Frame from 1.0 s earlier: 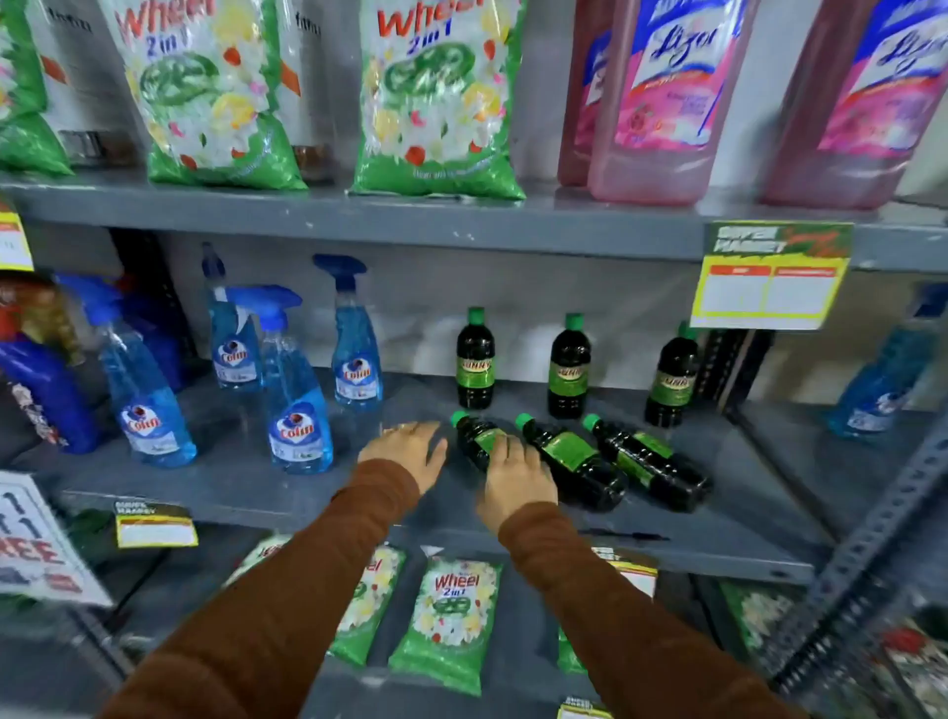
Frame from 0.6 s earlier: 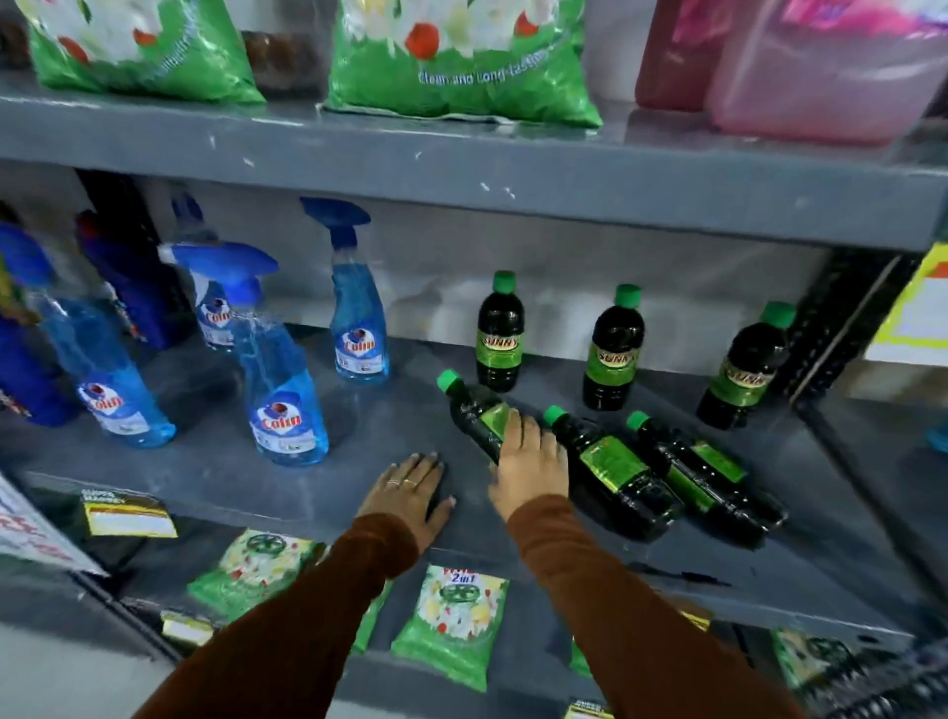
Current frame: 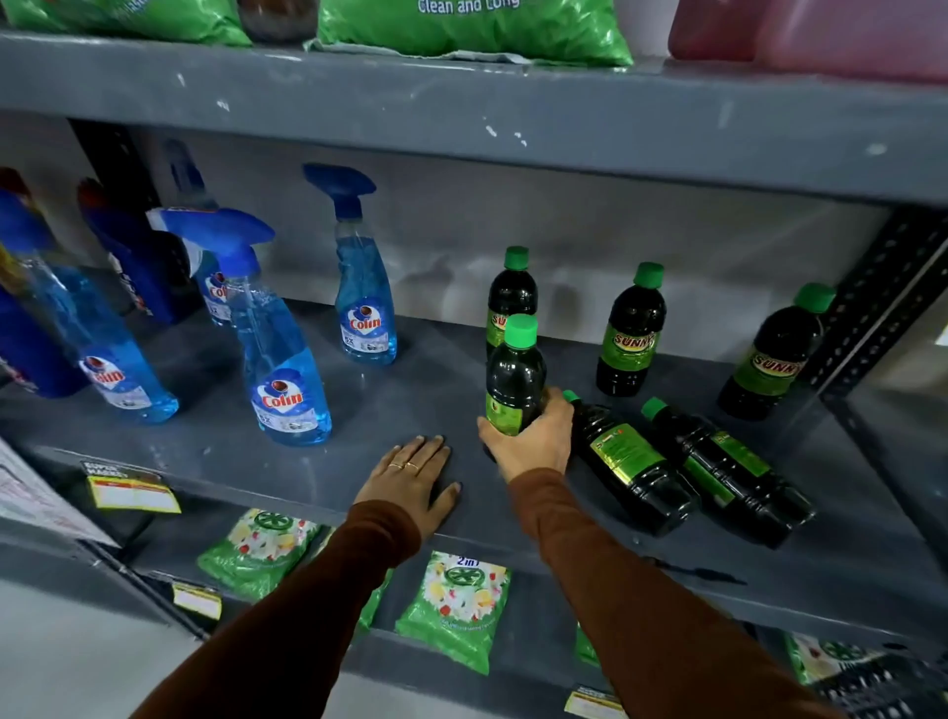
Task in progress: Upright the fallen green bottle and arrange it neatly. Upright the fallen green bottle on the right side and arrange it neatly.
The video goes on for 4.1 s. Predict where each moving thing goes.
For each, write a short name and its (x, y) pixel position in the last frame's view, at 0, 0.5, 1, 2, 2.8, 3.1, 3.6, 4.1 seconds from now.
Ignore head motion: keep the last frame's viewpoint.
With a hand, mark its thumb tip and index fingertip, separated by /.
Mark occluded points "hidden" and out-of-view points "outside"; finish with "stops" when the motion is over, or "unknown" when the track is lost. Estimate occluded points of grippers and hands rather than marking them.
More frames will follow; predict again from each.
dark Sunny bottle with green cap: (514, 388) (503, 387) (490, 408) (477, 444) stops
dark Sunny bottle with green cap: (631, 464) (631, 464) (631, 464) (612, 445) (652, 429) (650, 427) (659, 465) (661, 480)
left hand: (457, 484)/(445, 435) (458, 484)/(447, 433) (457, 521)/(415, 508) (478, 557)/(429, 461) (473, 558)/(430, 458) (475, 558)/(429, 458) (472, 534)/(429, 466) (485, 549)/(433, 472)
right hand: (478, 427)/(536, 393) (471, 431)/(536, 376) (463, 468)/(499, 426) (612, 518)/(621, 458) (603, 464)/(697, 439) (592, 474)/(673, 435) (620, 525)/(658, 480) (720, 529)/(734, 463)

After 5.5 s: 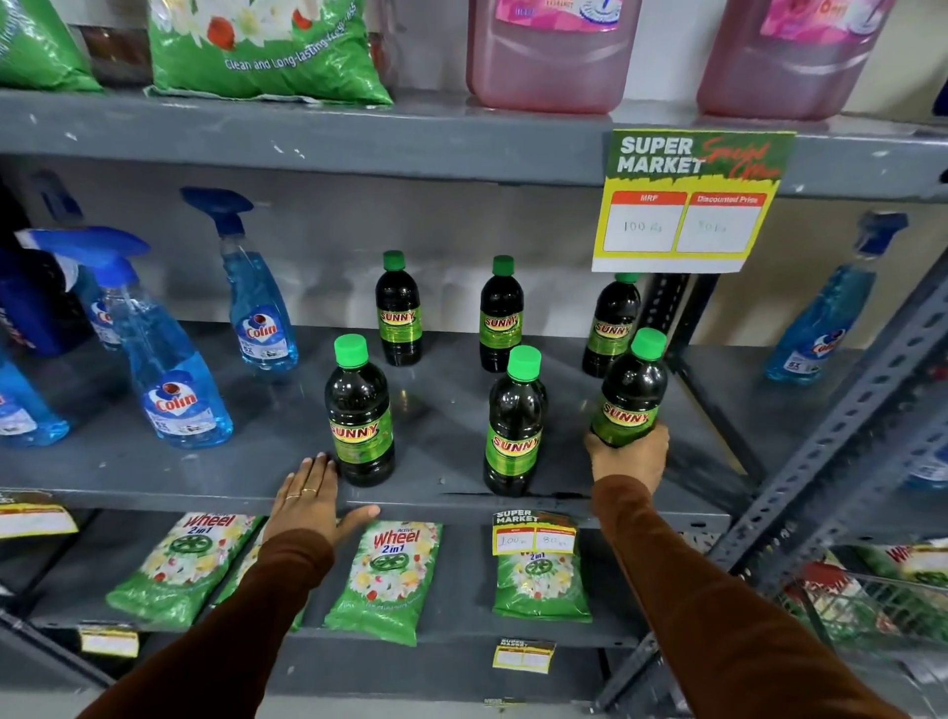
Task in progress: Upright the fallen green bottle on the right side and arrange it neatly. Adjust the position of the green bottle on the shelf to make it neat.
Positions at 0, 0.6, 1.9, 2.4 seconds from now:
dark Sunny bottle with green cap: (630, 396) (657, 423) (651, 432) (651, 432)
left hand: (378, 499)/(329, 451) (362, 475)/(328, 452) (299, 440)/(344, 446) (458, 454)/(468, 464)
right hand: (586, 439)/(642, 426) (608, 475)/(680, 456) (378, 451)/(384, 449) (541, 451)/(543, 452)

